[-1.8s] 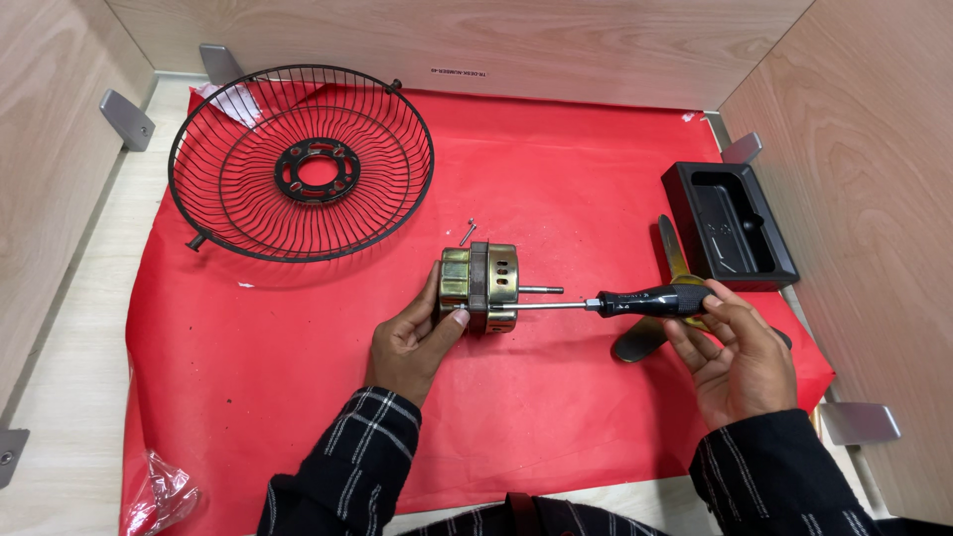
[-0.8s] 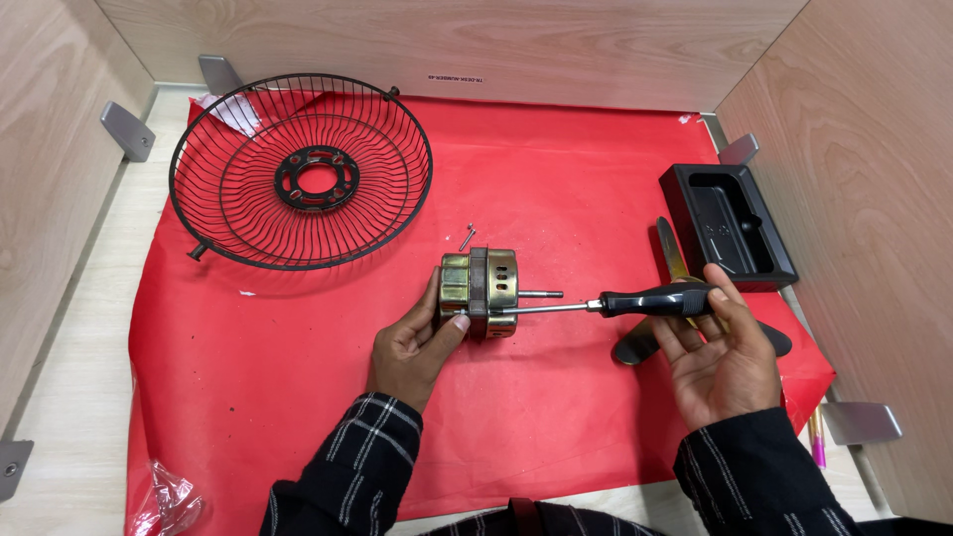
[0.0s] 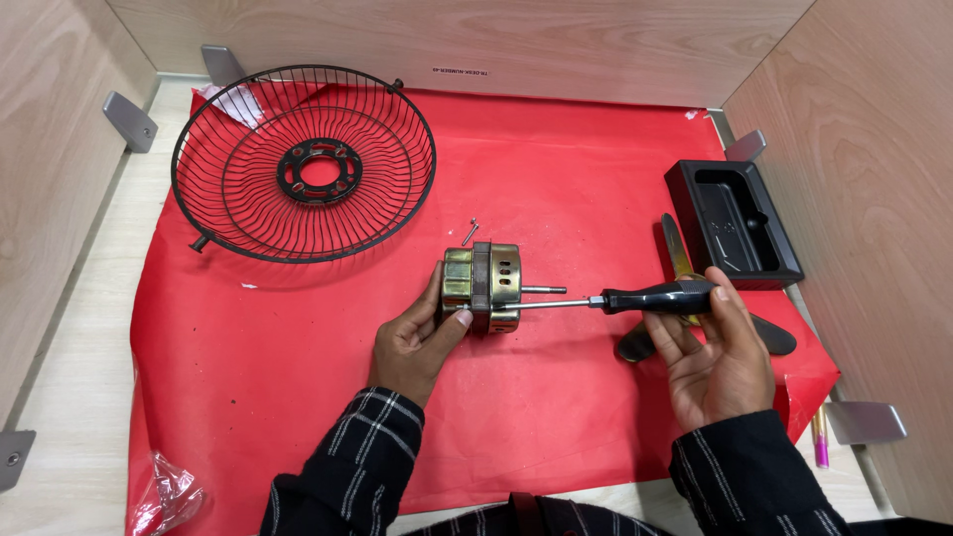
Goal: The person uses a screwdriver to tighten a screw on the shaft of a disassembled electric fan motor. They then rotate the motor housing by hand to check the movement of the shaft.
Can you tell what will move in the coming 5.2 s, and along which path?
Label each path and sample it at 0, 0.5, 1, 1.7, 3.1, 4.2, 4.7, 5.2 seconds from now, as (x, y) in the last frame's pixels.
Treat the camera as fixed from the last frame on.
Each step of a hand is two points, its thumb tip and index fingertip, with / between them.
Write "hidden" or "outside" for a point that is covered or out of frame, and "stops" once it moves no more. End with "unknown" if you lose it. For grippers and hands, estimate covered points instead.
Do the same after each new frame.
right hand: (723, 294)/(709, 272) (721, 294)/(710, 284) (731, 294)/(698, 285) (709, 303)/(705, 283) (717, 304)/(711, 301) (706, 299)/(703, 299) (714, 311)/(703, 281) (709, 300)/(705, 298)

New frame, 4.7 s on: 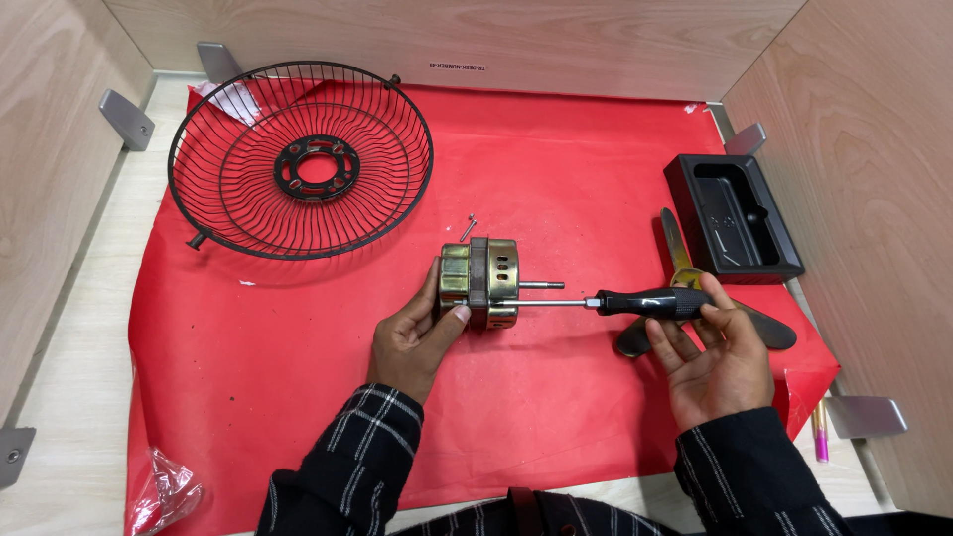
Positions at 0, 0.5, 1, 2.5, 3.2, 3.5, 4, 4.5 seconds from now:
right hand: (715, 303)/(704, 273) (710, 292)/(706, 290) (711, 289)/(707, 275) (719, 292)/(709, 294) (717, 290)/(711, 299) (722, 301)/(713, 291) (721, 292)/(718, 291) (728, 295)/(718, 304)

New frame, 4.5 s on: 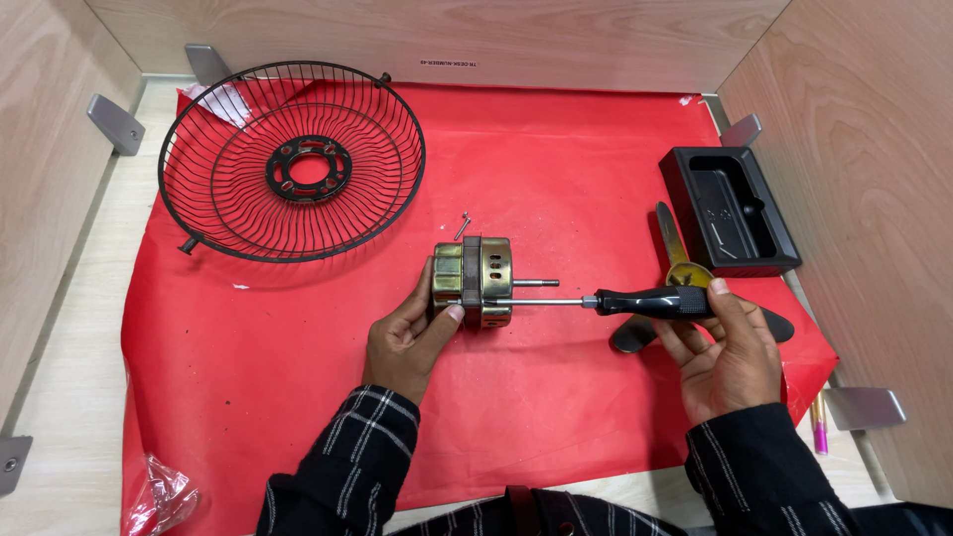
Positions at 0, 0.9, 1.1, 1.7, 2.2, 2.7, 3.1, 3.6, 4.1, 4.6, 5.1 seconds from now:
right hand: (723, 289)/(713, 298) (717, 287)/(707, 294) (715, 285)/(701, 288) (718, 287)/(715, 284) (713, 287)/(707, 286) (714, 298)/(692, 272) (716, 280)/(694, 288) (713, 297)/(695, 267) (712, 285)/(696, 287) (713, 294)/(695, 262) (709, 300)/(692, 266)

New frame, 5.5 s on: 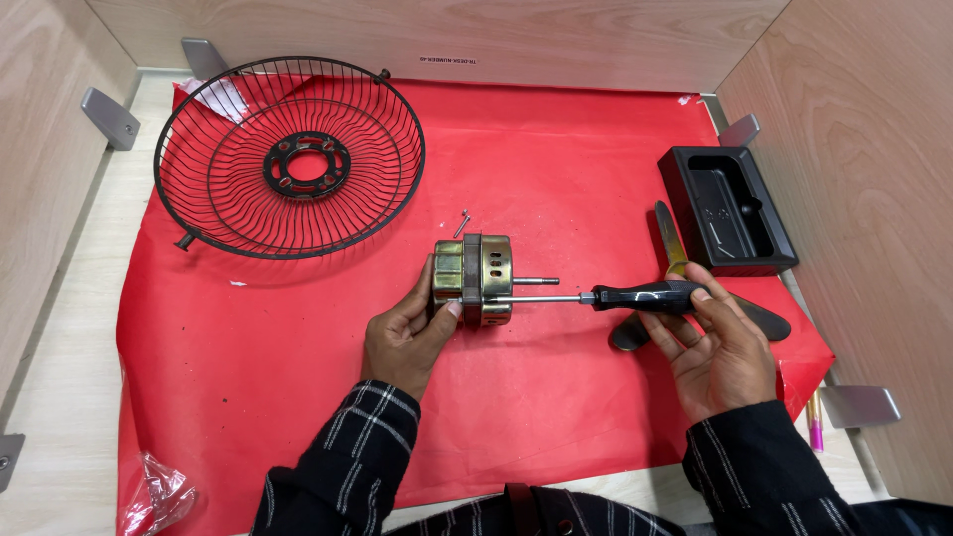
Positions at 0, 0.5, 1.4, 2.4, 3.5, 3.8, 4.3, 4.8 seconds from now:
black-handled screwdriver: (608, 298) (609, 297) (608, 292) (607, 293) (557, 336) stops
left hand: (455, 307)/(432, 257) (454, 307)/(433, 257) (456, 309)/(434, 259) (454, 309)/(431, 256) (459, 278)/(431, 261) (453, 244)/(424, 267) (460, 255)/(465, 272) (459, 317)/(436, 252)
right hand: (705, 294)/(690, 267) (709, 287)/(692, 269) (709, 281)/(683, 266) (705, 282)/(678, 280) (581, 263)/(596, 274) (560, 241)/(582, 225) (524, 278)/(507, 273) (524, 276)/(507, 249)

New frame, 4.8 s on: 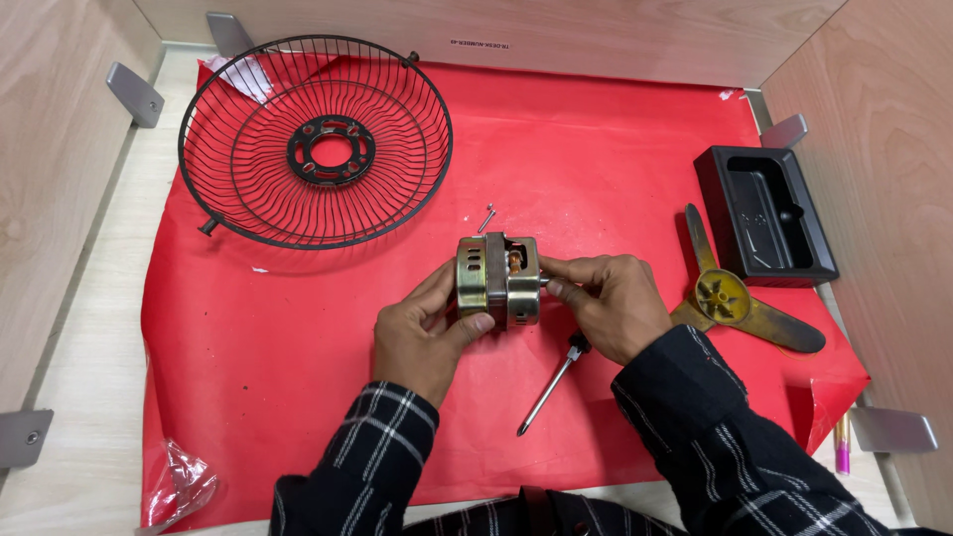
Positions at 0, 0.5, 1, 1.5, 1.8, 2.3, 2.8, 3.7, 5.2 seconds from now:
metal fan motor: (497, 280) (496, 281) (513, 284) (506, 287) (510, 287) (514, 296) (514, 296) (510, 290) (508, 286)
long silver screw: (487, 220) (487, 220) (487, 220) (489, 227) (511, 235) (535, 203) (543, 285) (542, 315) (538, 309)
left hand: (485, 324)/(465, 255) (497, 337)/(442, 262) (446, 293)/(454, 272) (428, 282)/(452, 286) (427, 270)/(453, 279) (488, 204)/(483, 174) (517, 257)/(520, 249) (480, 317)/(474, 301) (486, 328)/(483, 309)
right hand: (554, 286)/(538, 255) (564, 287)/(540, 263) (514, 212)/(520, 208) (494, 215)/(498, 214) (509, 217)/(510, 218) (545, 177)/(541, 176) (551, 252)/(530, 247) (566, 304)/(562, 290) (552, 311)/(551, 289)

